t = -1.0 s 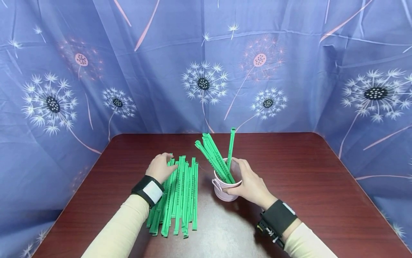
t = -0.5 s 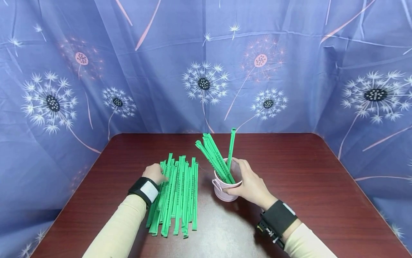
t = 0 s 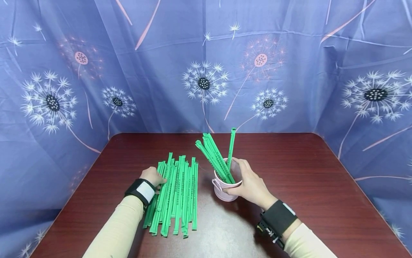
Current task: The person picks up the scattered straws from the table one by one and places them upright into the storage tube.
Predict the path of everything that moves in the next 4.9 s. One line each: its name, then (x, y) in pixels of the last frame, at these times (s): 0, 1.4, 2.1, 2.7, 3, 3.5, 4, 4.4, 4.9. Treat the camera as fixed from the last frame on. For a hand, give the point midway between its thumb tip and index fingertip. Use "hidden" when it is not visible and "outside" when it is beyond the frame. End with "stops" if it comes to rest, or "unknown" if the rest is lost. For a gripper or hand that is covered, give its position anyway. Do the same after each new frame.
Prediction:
green wrapped straw: (153, 196) (189, 141) (209, 159) (215, 166) (216, 166) hidden hidden hidden hidden
left hand: (166, 182) (178, 129) (203, 150) (212, 161) (213, 162) (207, 162) (171, 165) (160, 174) (163, 171)

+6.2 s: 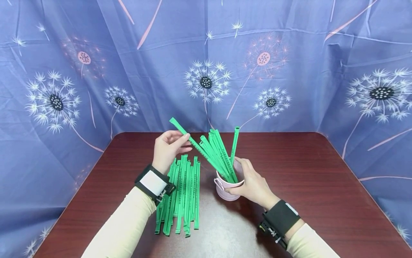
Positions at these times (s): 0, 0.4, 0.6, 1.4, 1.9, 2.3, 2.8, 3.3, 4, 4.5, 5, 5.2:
green wrapped straw: (200, 148) (208, 157) (212, 161) (217, 164) hidden hidden hidden hidden hidden hidden hidden hidden
green wrapped straw: hidden hidden hidden hidden hidden (158, 193) (158, 193) (159, 194) (158, 189) (168, 143) (192, 137) (204, 151)
left hand: (189, 135) (200, 145) (206, 151) (214, 162) (181, 161) (162, 175) (163, 177) (163, 177) (166, 170) (166, 134) (183, 128) (197, 141)

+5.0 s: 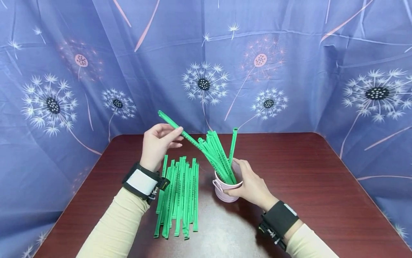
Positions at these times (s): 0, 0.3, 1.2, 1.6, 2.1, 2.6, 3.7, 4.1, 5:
green wrapped straw: (190, 139) (202, 153) (216, 166) hidden hidden hidden hidden hidden hidden
green wrapped straw: (162, 184) (162, 184) (162, 184) (162, 184) (162, 184) (165, 179) (189, 144) (203, 154) (213, 168)
left hand: (181, 129) (195, 143) (214, 165) (187, 165) (166, 180) (169, 177) (191, 144) (203, 153) (204, 171)

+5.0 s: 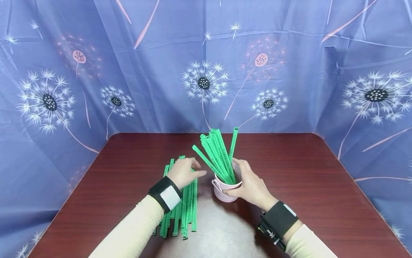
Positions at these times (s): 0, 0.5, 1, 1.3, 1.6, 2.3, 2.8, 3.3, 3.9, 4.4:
green wrapped straw: hidden (162, 198) (166, 183) (182, 149) (192, 140) (198, 149) (206, 159) (211, 164) (215, 169) hidden
left hand: (204, 170) (170, 183) (172, 161) (177, 132) (182, 124) (184, 129) (194, 142) (201, 149) (205, 155) (182, 171)

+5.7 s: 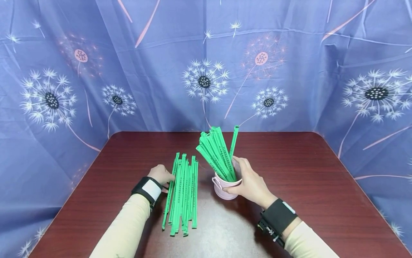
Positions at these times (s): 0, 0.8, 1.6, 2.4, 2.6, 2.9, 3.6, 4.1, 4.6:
green wrapped straw: (171, 191) (188, 145) (212, 163) (215, 165) hidden hidden hidden hidden hidden
green wrapped straw: hidden (172, 185) (172, 185) (172, 185) (172, 185) (173, 184) (182, 148) (191, 140) (194, 142)
left hand: (174, 179) (183, 136) (211, 161) (204, 167) (188, 169) (179, 177) (183, 144) (193, 139) (196, 142)

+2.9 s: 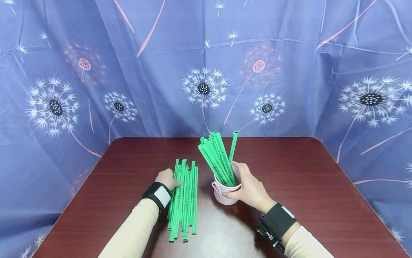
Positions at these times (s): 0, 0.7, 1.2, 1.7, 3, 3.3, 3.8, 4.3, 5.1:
green wrapped straw: (173, 188) (182, 153) (191, 145) (193, 147) (212, 168) stops
left hand: (179, 182) (183, 148) (193, 143) (196, 146) (217, 172) (217, 175) (180, 181) (178, 186) (179, 185)

